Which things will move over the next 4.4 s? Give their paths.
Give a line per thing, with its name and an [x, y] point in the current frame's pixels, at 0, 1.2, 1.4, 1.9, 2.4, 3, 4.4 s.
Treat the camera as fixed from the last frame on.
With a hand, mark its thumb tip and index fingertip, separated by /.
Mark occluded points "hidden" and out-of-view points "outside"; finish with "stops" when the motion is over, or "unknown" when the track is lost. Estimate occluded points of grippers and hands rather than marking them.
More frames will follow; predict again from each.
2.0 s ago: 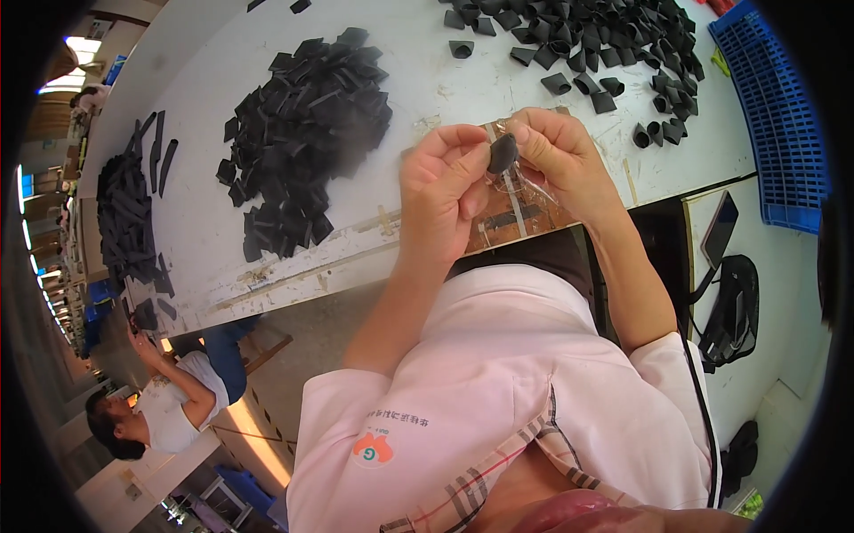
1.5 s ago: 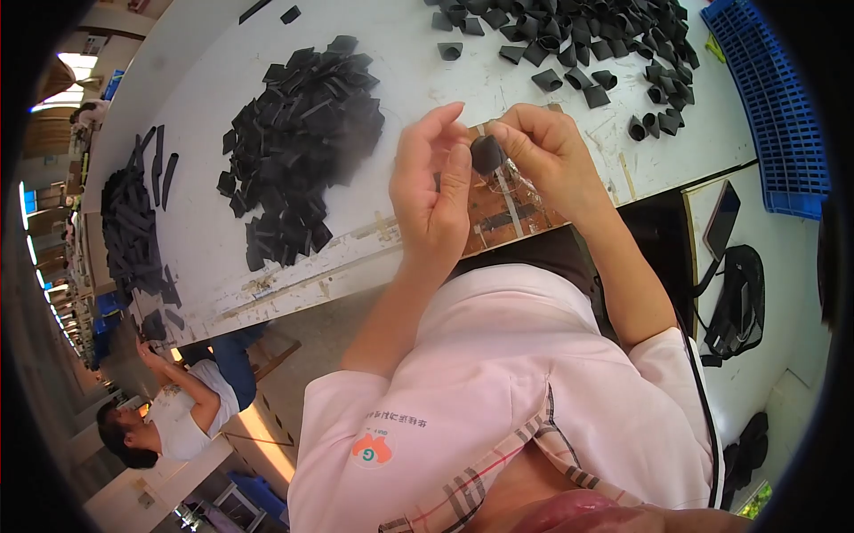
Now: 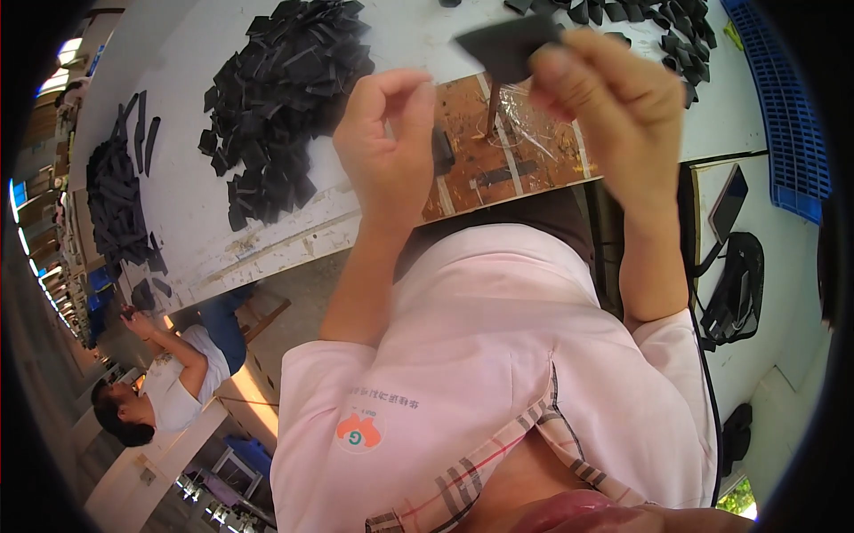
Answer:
black fabric sleeve: [442, 151] [494, 141] [495, 137] [498, 127] [500, 103] [500, 92] [479, 98]
left hand: [436, 98]/[431, 91] [490, 151]/[493, 148] [477, 132]/[474, 123] [464, 117]/[469, 102] [476, 94]/[468, 61] [463, 70]/[464, 59] [467, 101]/[464, 96]
right hand: [544, 59]/[535, 62] [499, 152]/[507, 136] [509, 142]/[512, 130] [522, 104]/[508, 128] [513, 85]/[515, 90] [492, 119]/[509, 83] [491, 126]/[497, 101]

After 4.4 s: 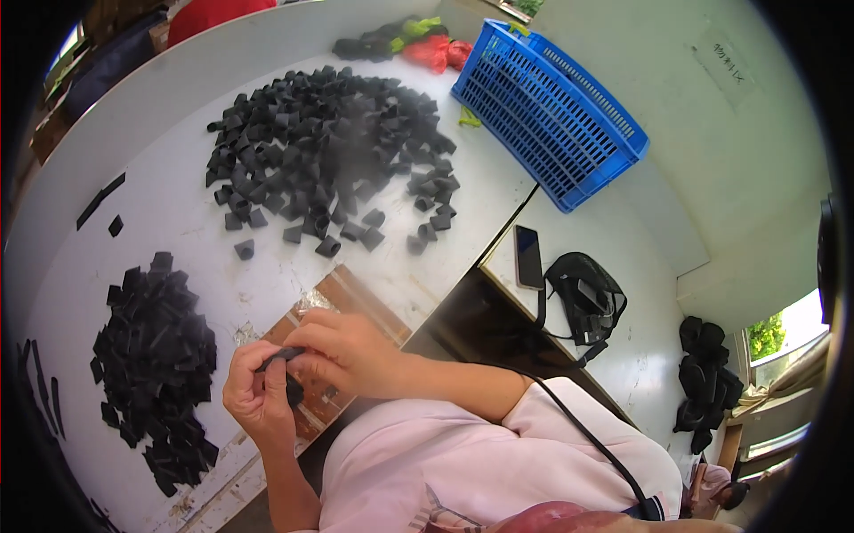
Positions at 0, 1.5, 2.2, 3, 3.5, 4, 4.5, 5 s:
black fabric sleeve: [283, 357] [300, 348] [277, 360] [381, 271] hidden hidden hidden hidden
black fabric sleeve: hidden hidden hidden [284, 390] [298, 383] [342, 386] [333, 370] [333, 370]
left hand: [279, 359]/[275, 356] [290, 348]/[285, 340] [271, 361]/[265, 350] [272, 402]/[264, 397] [273, 391]/[269, 393] [318, 393]/[320, 385] [328, 382]/[324, 383] [324, 383]/[316, 373]
right hand: [300, 369]/[295, 350] [311, 361]/[307, 334] [317, 347]/[308, 333] [381, 283]/[369, 280] [319, 393]/[316, 378] [327, 361]/[327, 372] [329, 382]/[328, 371] [335, 363]/[335, 364]

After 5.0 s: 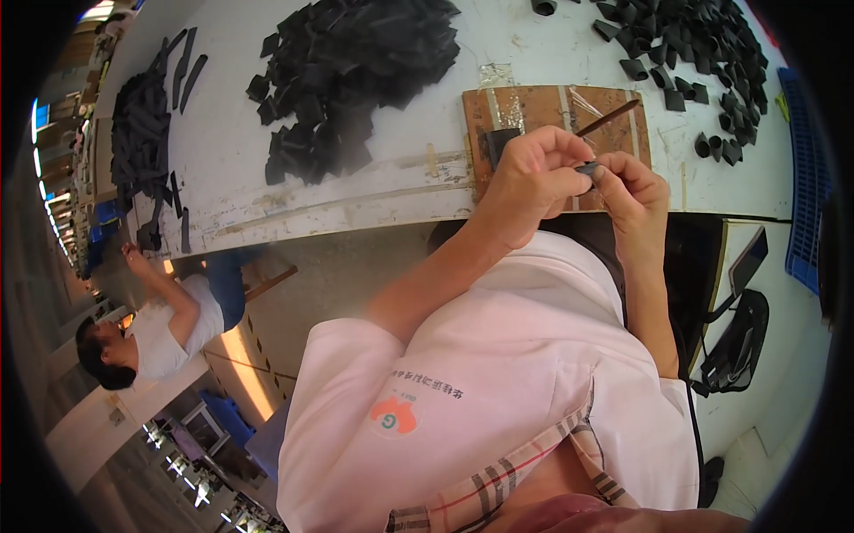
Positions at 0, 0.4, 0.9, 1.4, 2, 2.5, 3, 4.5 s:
black fabric sleeve: [587, 173] [597, 149] [591, 120] [601, 128] [604, 121] [603, 112] [587, 111] [595, 111]
left hand: [584, 177]/[583, 161] [570, 134]/[582, 119] [562, 100]/[584, 82] [605, 109]/[626, 103] [586, 98]/[596, 92] [592, 104]/[591, 89] [560, 95]/[562, 83] [602, 109]/[602, 98]
right hand: [598, 170]/[596, 170] [625, 130]/[614, 157] [620, 93]/[611, 131] [633, 131]/[637, 107] [594, 135]/[611, 104] [607, 125]/[606, 97] [619, 131]/[615, 106] [598, 124]/[600, 110]

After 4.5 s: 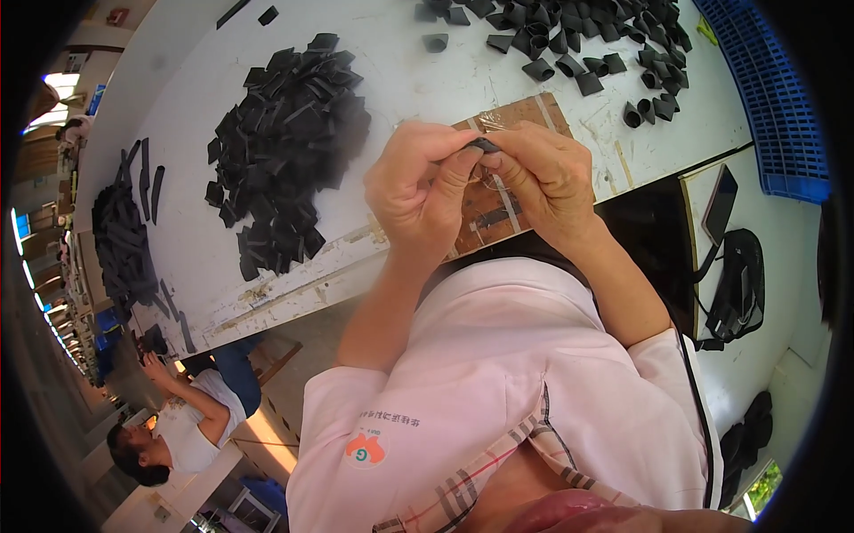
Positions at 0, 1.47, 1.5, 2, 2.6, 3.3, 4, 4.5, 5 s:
black fabric sleeve: [483, 145] [458, 145] [460, 140] [442, 145] [474, 156] [482, 151] hidden hidden hidden
black fabric sleeve: [444, 199] [444, 199] [444, 199] [444, 199] [444, 199] [443, 197] [443, 196] [498, 222] [513, 210]
left hand: [478, 147]/[476, 137] [443, 140]/[438, 134] [437, 140]/[433, 134] [428, 144]/[423, 134] [468, 145]/[461, 134] [473, 151]/[471, 140] [420, 179]/[408, 163] [475, 207]/[470, 202] [504, 211]/[506, 206]
right hand: [487, 159]/[485, 145] [615, 473]/[602, 483] [622, 466]/[611, 476] [632, 444]/[624, 449] [658, 456]/[646, 456] [499, 165]/[495, 150] [586, 64]/[571, 76] [498, 206]/[491, 203] [519, 192]/[517, 193]

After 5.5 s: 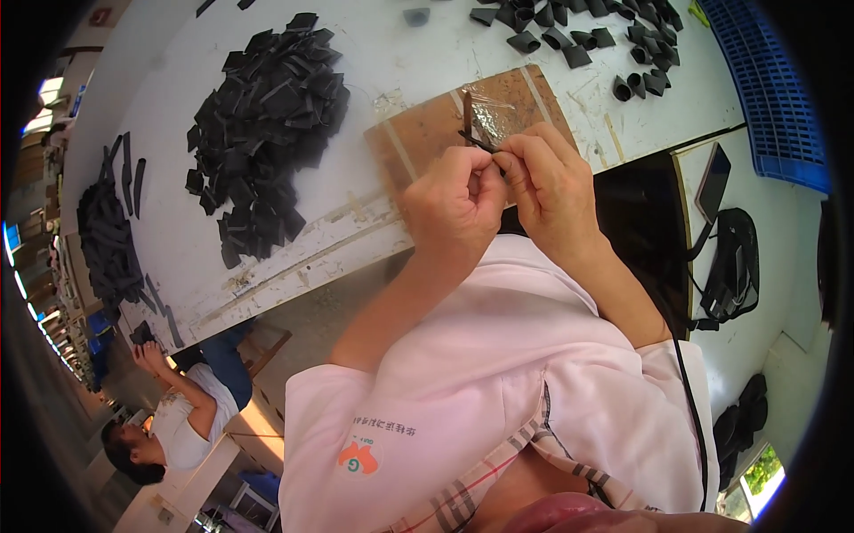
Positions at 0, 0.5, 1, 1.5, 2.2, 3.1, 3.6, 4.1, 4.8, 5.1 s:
black fabric sleeve: [486, 149] [477, 160] [459, 120] [485, 119] [450, 112] hidden hidden hidden hidden hidden
bunch of black fabric pieces: hidden hidden hidden hidden hidden hidden [278, 96] [398, 135] [418, 143] [418, 143]
left hand: [489, 165]/[486, 165] [471, 166]/[462, 150] [421, 121]/[437, 93] [467, 108]/[472, 82] [434, 114]/[432, 100] [325, 105]/[317, 98] [302, 108]/[298, 99] [420, 159]/[418, 137] [386, 131]/[376, 125] [392, 134]/[385, 125]
right hand: [503, 159]/[507, 156] [499, 151]/[493, 156] [478, 79]/[483, 121] [479, 138]/[500, 92] [487, 128]/[489, 116] [511, 123]/[513, 117] [511, 124]/[511, 121] [510, 125]/[511, 120] [512, 132]/[514, 129] [517, 139]/[519, 136]

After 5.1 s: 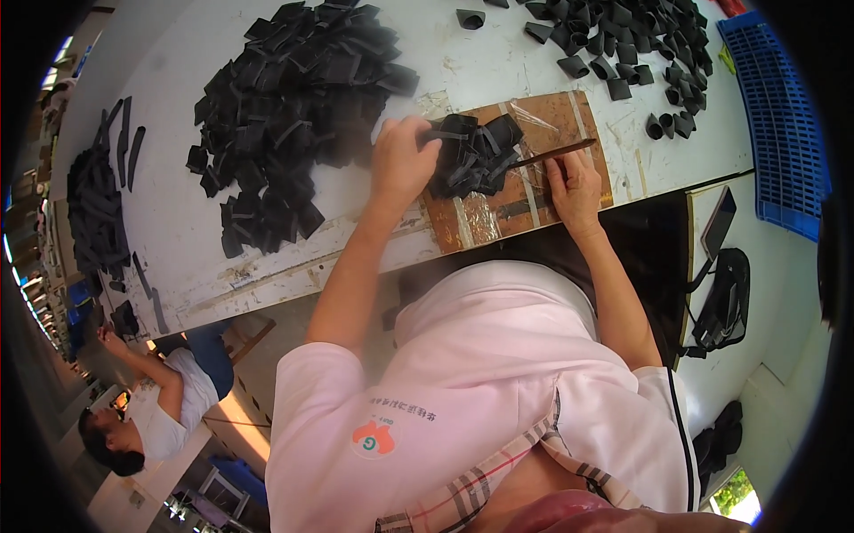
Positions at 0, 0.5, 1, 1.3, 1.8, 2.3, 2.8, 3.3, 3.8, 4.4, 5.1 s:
black fabric sleeve: [430, 136] [501, 212] [555, 192] [555, 194] [554, 190] [556, 200] [573, 176] [547, 152] [538, 140] [529, 142] hidden
left hand: [428, 137]/[421, 126] [480, 187]/[489, 179] [541, 189]/[541, 192] [542, 194]/[542, 197] [537, 207]/[537, 207] [544, 199]/[539, 180] [537, 162]/[554, 131] [523, 142]/[536, 110] [517, 118]/[521, 108] [493, 133]/[490, 120] [373, 155]/[367, 149]
right hand: [552, 161]/[555, 158] [511, 237]/[526, 203] [571, 213]/[574, 201] [574, 216]/[574, 200] [559, 229]/[564, 198] [568, 188]/[570, 184] [601, 146]/[591, 185] [560, 117]/[556, 156] [547, 178]/[574, 142] [556, 163]/[566, 147] [531, 196]/[525, 202]

